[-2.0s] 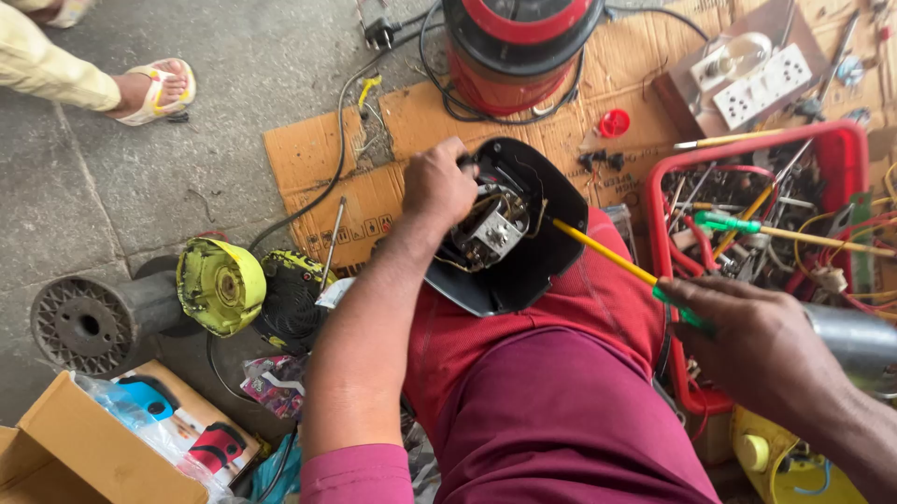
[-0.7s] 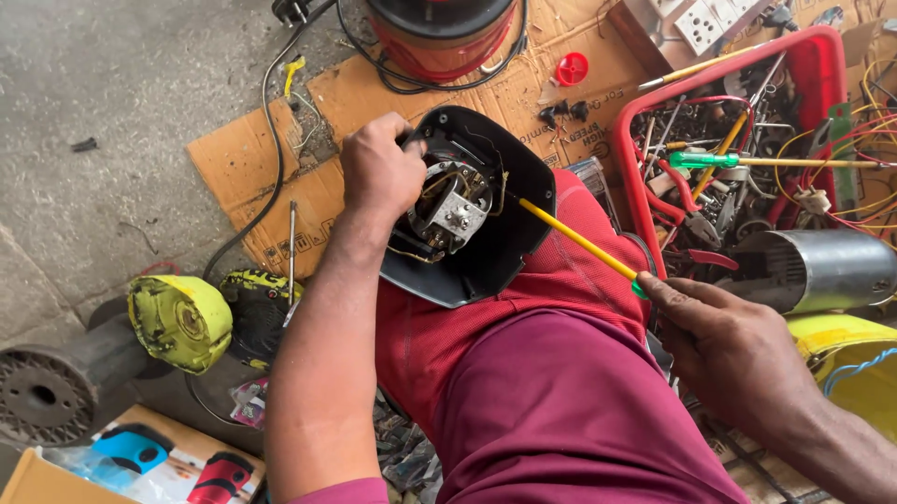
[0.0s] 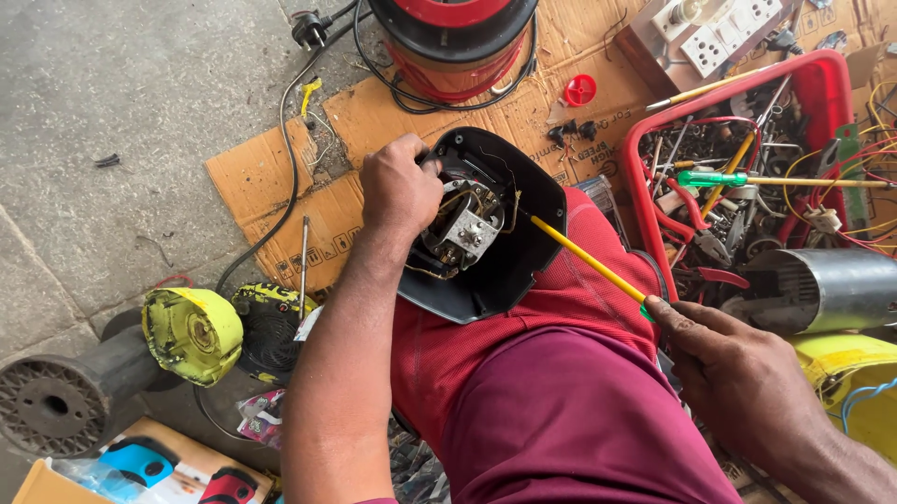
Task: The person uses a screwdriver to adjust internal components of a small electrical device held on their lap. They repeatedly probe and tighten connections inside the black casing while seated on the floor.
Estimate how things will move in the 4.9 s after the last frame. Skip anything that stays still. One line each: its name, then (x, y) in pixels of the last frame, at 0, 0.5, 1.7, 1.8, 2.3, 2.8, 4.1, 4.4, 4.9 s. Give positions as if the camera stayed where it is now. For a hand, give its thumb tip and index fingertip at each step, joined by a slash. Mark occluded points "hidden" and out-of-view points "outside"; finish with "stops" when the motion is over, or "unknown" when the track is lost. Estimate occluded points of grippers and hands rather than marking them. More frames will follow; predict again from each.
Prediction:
black appliance casing with motor: (478, 225) (477, 227) (485, 183) (486, 183) (480, 225) (448, 236) (438, 268) stops
yellow screwdriver with green handle: (614, 279) (612, 272) (589, 259) (593, 265) (608, 259) (630, 254) (493, 190) stops
left hand: (436, 162)/(429, 157) (438, 165)/(430, 160) (444, 176)/(447, 159) (447, 176)/(449, 162) (442, 168)/(434, 147) (372, 208)/(307, 199) (498, 185)/(498, 159) stops
right hand: (662, 347)/(646, 297) (667, 345)/(648, 293) (665, 338)/(666, 346) (679, 351)/(677, 355) (684, 328)/(643, 315) (720, 344)/(702, 292) (538, 211)/(503, 194) (520, 209)/(485, 187) (525, 220)/(485, 204)

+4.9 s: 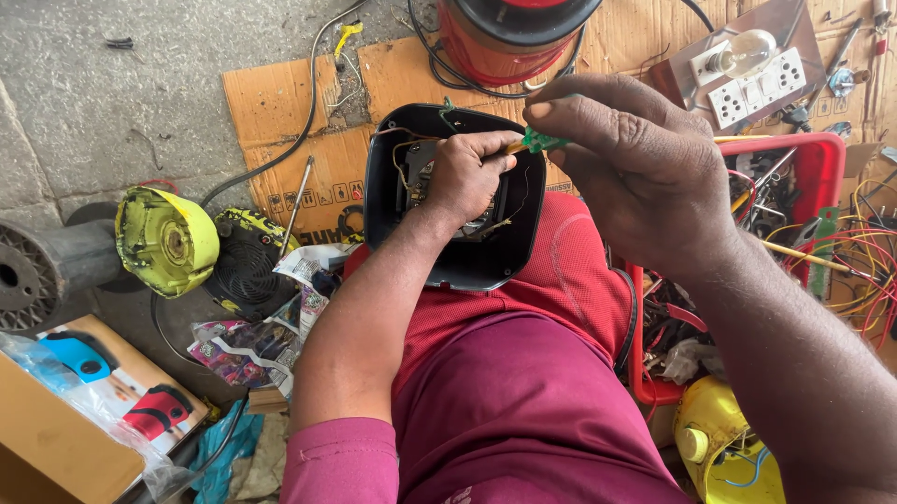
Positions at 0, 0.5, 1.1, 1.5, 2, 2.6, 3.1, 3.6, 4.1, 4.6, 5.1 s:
black appliance casing with motor: (454, 197) (454, 197) (454, 197) (454, 197) (454, 197) (454, 197) (454, 197) (452, 189) (461, 190) (459, 188) (449, 176)
yellow screwdriver with green handle: (517, 147) (515, 148) (529, 138) (521, 142) (526, 140) (528, 144) (540, 138) (499, 154) (523, 124) (525, 166) (517, 168)
left hand: (514, 157)/(523, 134) (512, 158)/(522, 138) (519, 153)/(520, 131) (528, 152)/(525, 129) (533, 155)/(530, 134) (536, 155)/(535, 135) (529, 147)/(520, 127) (397, 209)/(371, 204) (413, 221)/(392, 209) (401, 212)/(372, 176) (452, 174)/(454, 155)
right hand: (566, 156)/(540, 116) (564, 161)/(542, 108) (575, 111)/(569, 69) (551, 153)/(540, 118) (560, 158)/(542, 129) (578, 170)/(558, 125) (581, 110)/(608, 76) (550, 205)/(522, 186) (556, 73)/(578, 17) (555, 174)/(534, 133) (550, 186)/(534, 152)

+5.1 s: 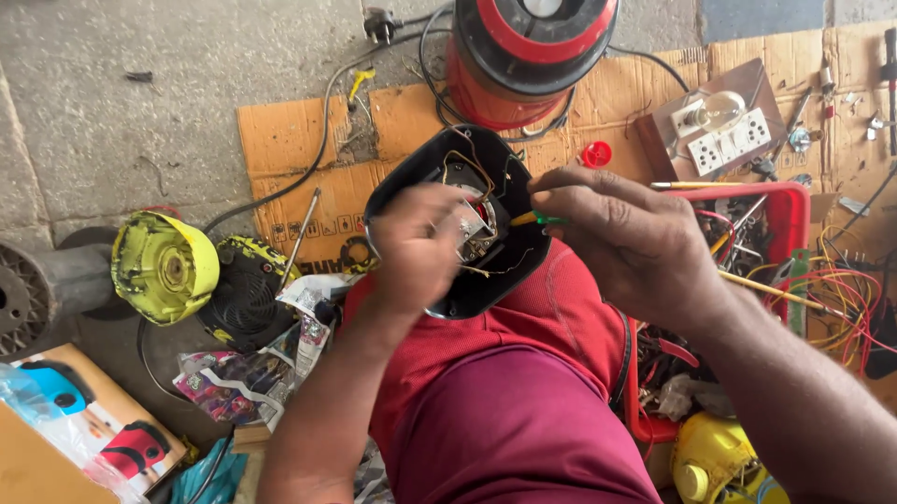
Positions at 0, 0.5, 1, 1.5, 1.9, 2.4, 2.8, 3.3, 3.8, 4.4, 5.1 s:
black appliance casing with motor: (457, 221) (457, 221) (457, 221) (457, 221) (457, 221) (518, 229) (459, 230) (471, 246) (475, 249) (488, 266) (477, 220)
yellow screwdriver with green handle: (527, 218) (532, 220) (531, 221) (533, 220) (542, 223) (630, 215) (667, 272) (613, 290) (598, 311) (586, 322) (579, 279)
left hand: (456, 218)/(460, 200) (539, 232)/(535, 216) (542, 231)/(540, 215) (536, 232)/(539, 215) (543, 235)/(539, 216) (444, 190)/(441, 165) (407, 220)/(400, 215) (397, 240)/(393, 200) (412, 226)/(415, 181) (496, 209)/(441, 188) (473, 184)/(460, 166)
right hand: (556, 236)/(544, 205) (574, 235)/(554, 186) (579, 236)/(549, 194) (571, 245)/(553, 198) (593, 246)/(590, 219) (623, 219)/(647, 170) (657, 289)/(660, 270) (645, 341)/(630, 320) (625, 370)/(609, 330) (651, 376)/(623, 326) (657, 353)/(616, 332)

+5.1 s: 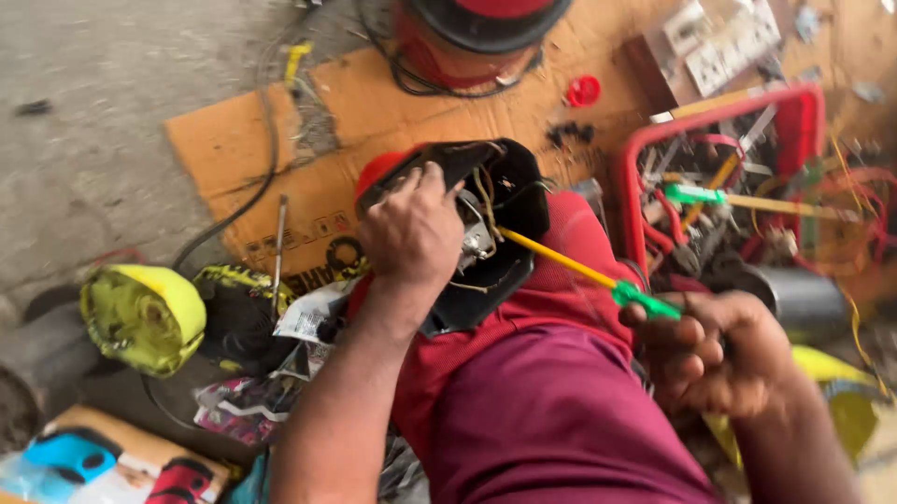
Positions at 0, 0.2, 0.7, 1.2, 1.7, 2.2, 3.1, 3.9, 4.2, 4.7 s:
black appliance casing with motor: (462, 235) (487, 251) (507, 256) (501, 257) (510, 249) (500, 247) (477, 259) (434, 259) (442, 279) (467, 256)
yellow screwdriver with green handle: (586, 272) (601, 303) (599, 310) (597, 307) (602, 299) (603, 292) (574, 297) (557, 318) (563, 315) (594, 296)
left hand: (449, 188)/(430, 169) (453, 187)/(433, 170) (451, 192)/(433, 171) (458, 190)/(451, 170) (459, 179)/(442, 162) (453, 181)/(436, 162) (438, 200)/(429, 176) (413, 214)/(415, 193) (416, 201)/(410, 190) (406, 191)/(393, 171)
right hand: (682, 341)/(635, 325) (686, 378)/(632, 350) (680, 385)/(673, 374) (651, 389)/(611, 351) (650, 362)/(653, 350) (638, 366)/(611, 327) (633, 362)/(602, 338) (671, 403)/(665, 378) (638, 392)/(596, 356) (645, 341)/(634, 311)

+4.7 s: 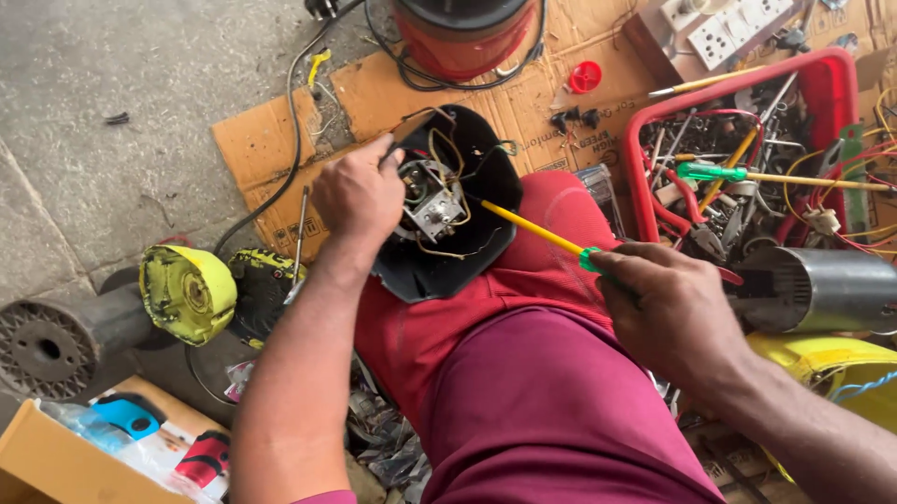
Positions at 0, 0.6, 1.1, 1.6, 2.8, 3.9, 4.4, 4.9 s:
yellow screwdriver with green handle: (558, 241) (561, 219) (592, 217) (586, 221) (586, 232) (562, 258) (543, 257) (551, 257)
right hand: (606, 283)/(597, 254) (602, 254)/(587, 237) (641, 245)/(626, 217) (648, 248)/(636, 221) (649, 270)/(638, 240) (649, 319)/(644, 305) (610, 304)/(573, 286) (615, 320)/(613, 281)

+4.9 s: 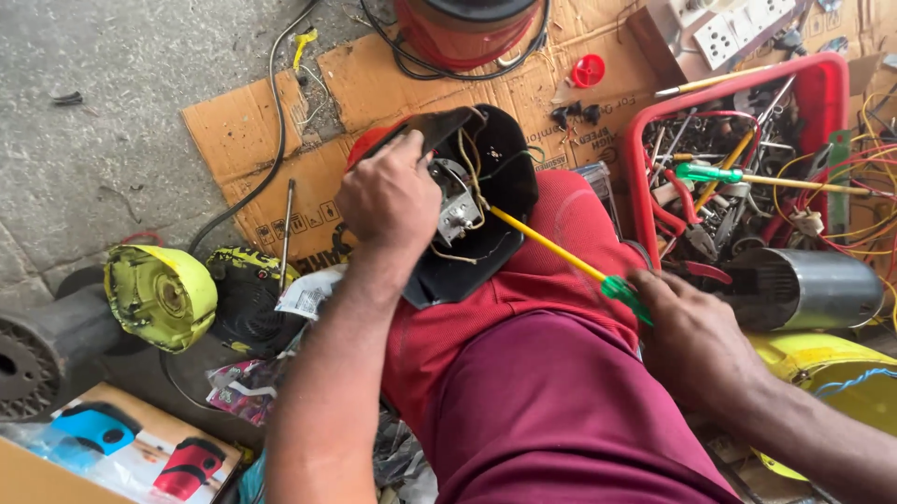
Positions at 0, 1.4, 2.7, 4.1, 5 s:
black appliance casing with motor: (454, 204) (456, 219) (436, 218) (450, 229) (464, 222)
yellow screwdriver with green handle: (575, 260) (560, 282) (554, 262) (579, 285) (579, 277)
left hand: (418, 157)/(415, 136) (432, 170)/(429, 148) (421, 173)/(422, 167) (421, 180)/(416, 163) (426, 173)/(412, 153)
right hand: (639, 323)/(638, 286) (641, 337)/(630, 325) (647, 318)/(613, 297) (634, 331)/(638, 293) (656, 369)/(619, 334)

